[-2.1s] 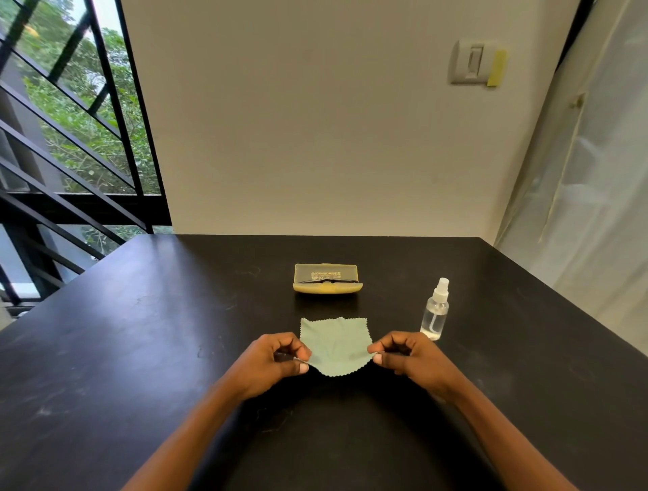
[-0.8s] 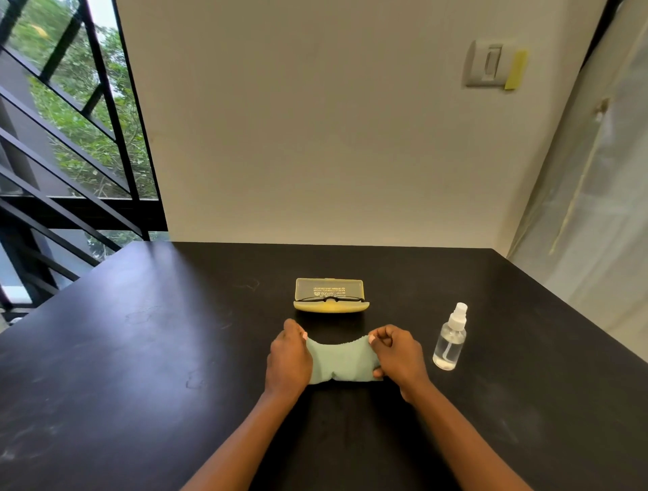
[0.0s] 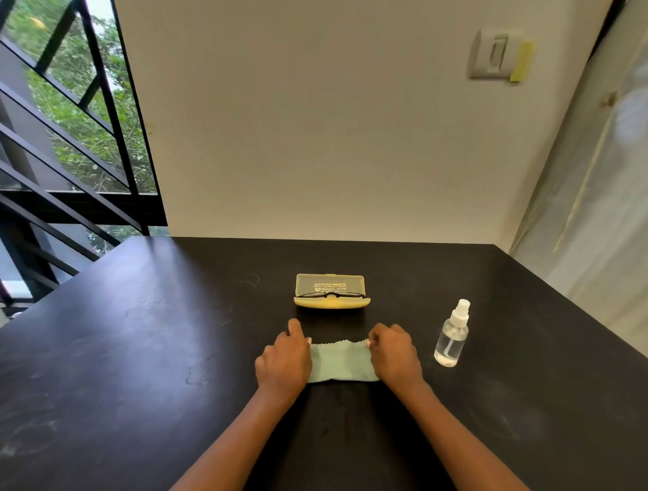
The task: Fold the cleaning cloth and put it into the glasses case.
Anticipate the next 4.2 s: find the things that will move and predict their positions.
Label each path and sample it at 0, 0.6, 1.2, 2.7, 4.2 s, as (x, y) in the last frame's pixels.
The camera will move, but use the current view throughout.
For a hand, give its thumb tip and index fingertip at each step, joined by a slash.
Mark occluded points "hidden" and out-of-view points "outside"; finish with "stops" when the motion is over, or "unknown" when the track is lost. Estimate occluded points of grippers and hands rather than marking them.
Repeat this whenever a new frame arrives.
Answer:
left hand: (310, 335)/(298, 329) (307, 365)/(301, 355) (312, 376)/(312, 343) (313, 370)/(321, 365) (308, 360)/(303, 357)
right hand: (371, 338)/(370, 335) (374, 357)/(361, 340) (371, 366)/(363, 339) (376, 374)/(365, 361) (378, 358)/(374, 354)

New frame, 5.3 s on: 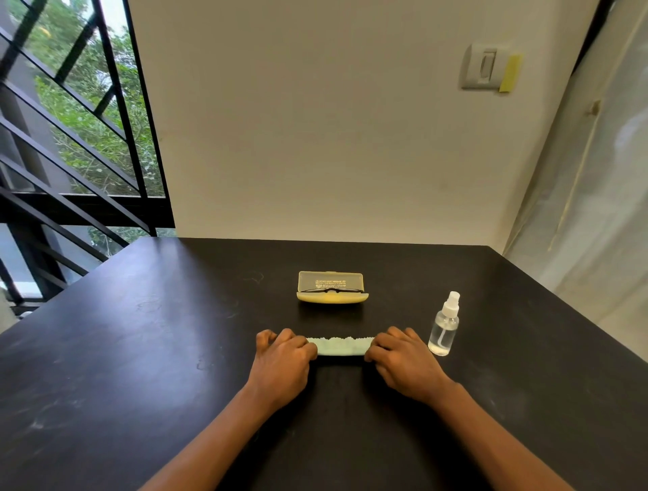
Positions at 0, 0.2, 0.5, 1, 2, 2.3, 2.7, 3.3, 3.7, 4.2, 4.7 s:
left hand: (309, 350)/(317, 347) (312, 350)/(318, 348) (309, 350)/(317, 348) (305, 339)/(308, 338) (303, 332)/(307, 330) (329, 356)/(329, 337) (311, 344)/(312, 339) (312, 345)/(302, 335) (313, 336)/(309, 330) (309, 335)/(300, 326) (336, 322)/(323, 308)
right hand: (372, 366)/(365, 358) (367, 354)/(359, 344) (368, 352)/(361, 342) (369, 344)/(365, 341) (370, 337)/(366, 324) (336, 361)/(334, 335) (365, 357)/(376, 335) (334, 361)/(340, 337) (329, 363)/(340, 336) (329, 363)/(343, 337) (353, 321)/(343, 327)

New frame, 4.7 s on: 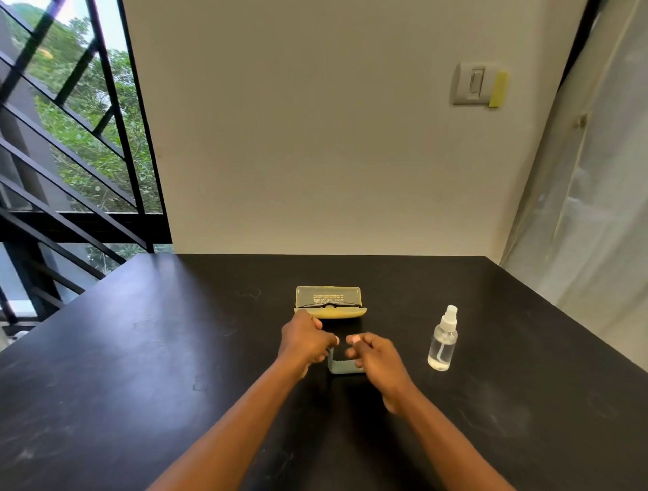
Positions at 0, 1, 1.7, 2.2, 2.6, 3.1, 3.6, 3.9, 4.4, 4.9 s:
light green cleaning cloth: (341, 366) (351, 365) (352, 366) (341, 342) (336, 330) (325, 303) (328, 297) (328, 308) stops
left hand: (334, 338)/(321, 324) (337, 365)/(342, 361) (344, 362)/(328, 353) (336, 323)/(332, 322) (327, 320)/(320, 311) (315, 299)/(316, 295) (316, 293)/(318, 293) (318, 301)/(316, 300) (318, 307)/(314, 306) (308, 299)/(306, 302)
right hand: (351, 337)/(341, 343) (361, 360)/(367, 352) (364, 359)/(365, 356) (345, 329)/(345, 337) (330, 323)/(331, 322) (331, 298)/(332, 295) (338, 295)/(334, 295) (339, 304)/(337, 304) (342, 297)/(345, 291) (356, 284)/(355, 277)

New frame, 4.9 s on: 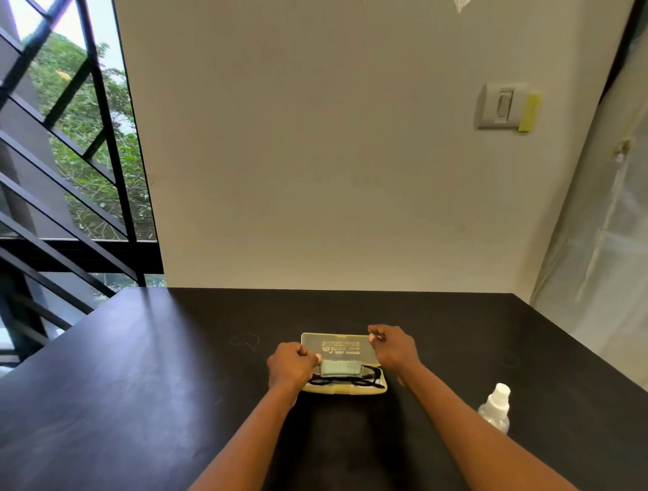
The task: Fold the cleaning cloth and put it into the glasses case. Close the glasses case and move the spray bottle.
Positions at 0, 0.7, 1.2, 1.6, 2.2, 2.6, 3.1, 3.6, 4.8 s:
yellow translucent glasses case: (343, 366) (343, 371) (340, 379) (337, 381) (336, 384) (344, 385) (344, 385) (345, 386) (353, 417)
left hand: (315, 357)/(313, 361) (298, 380)/(301, 373) (295, 379)/(300, 375) (305, 371)/(302, 370) (314, 370)/(309, 353) (329, 392)/(332, 349) (331, 389)/(336, 354) (330, 409)/(334, 368) (308, 410)/(298, 398)
right hand: (372, 336)/(370, 326) (375, 339)/(370, 338) (377, 375)/(357, 358) (355, 398)/(351, 365) (360, 393)/(350, 357) (358, 393)/(350, 358) (359, 393)/(352, 359) (359, 399)/(353, 364) (400, 395)/(393, 400)

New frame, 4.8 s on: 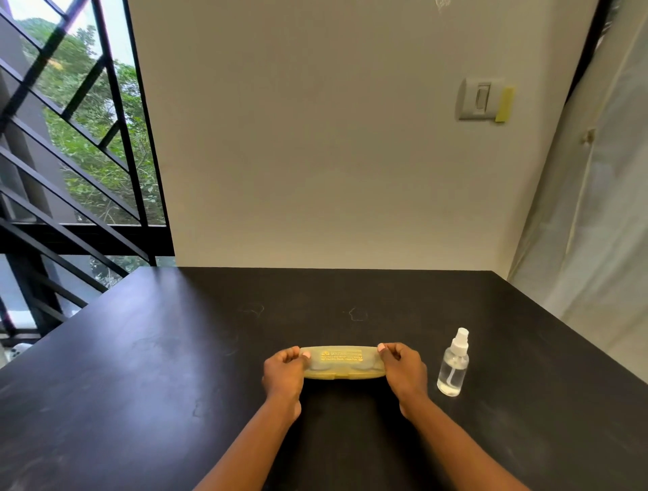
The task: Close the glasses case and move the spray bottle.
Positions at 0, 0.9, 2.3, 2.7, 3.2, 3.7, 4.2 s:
yellow translucent glasses case: (343, 361) (344, 374) (336, 374) stops
clear spray bottle with white cap: (455, 364) (455, 364) (455, 364) (454, 363) (421, 348) (403, 353) (400, 354)
left hand: (306, 358)/(298, 350) (305, 368)/(297, 360) (441, 364)/(434, 354) (449, 360)/(442, 345) (416, 345)/(408, 334) (399, 349)/(393, 340) (396, 352)/(389, 341)
right hand: (383, 345)/(377, 349) (384, 356)/(383, 360) (470, 375)/(468, 364) (461, 364)/(459, 345) (425, 351)/(423, 336) (409, 356)/(407, 340) (406, 358)/(404, 342)

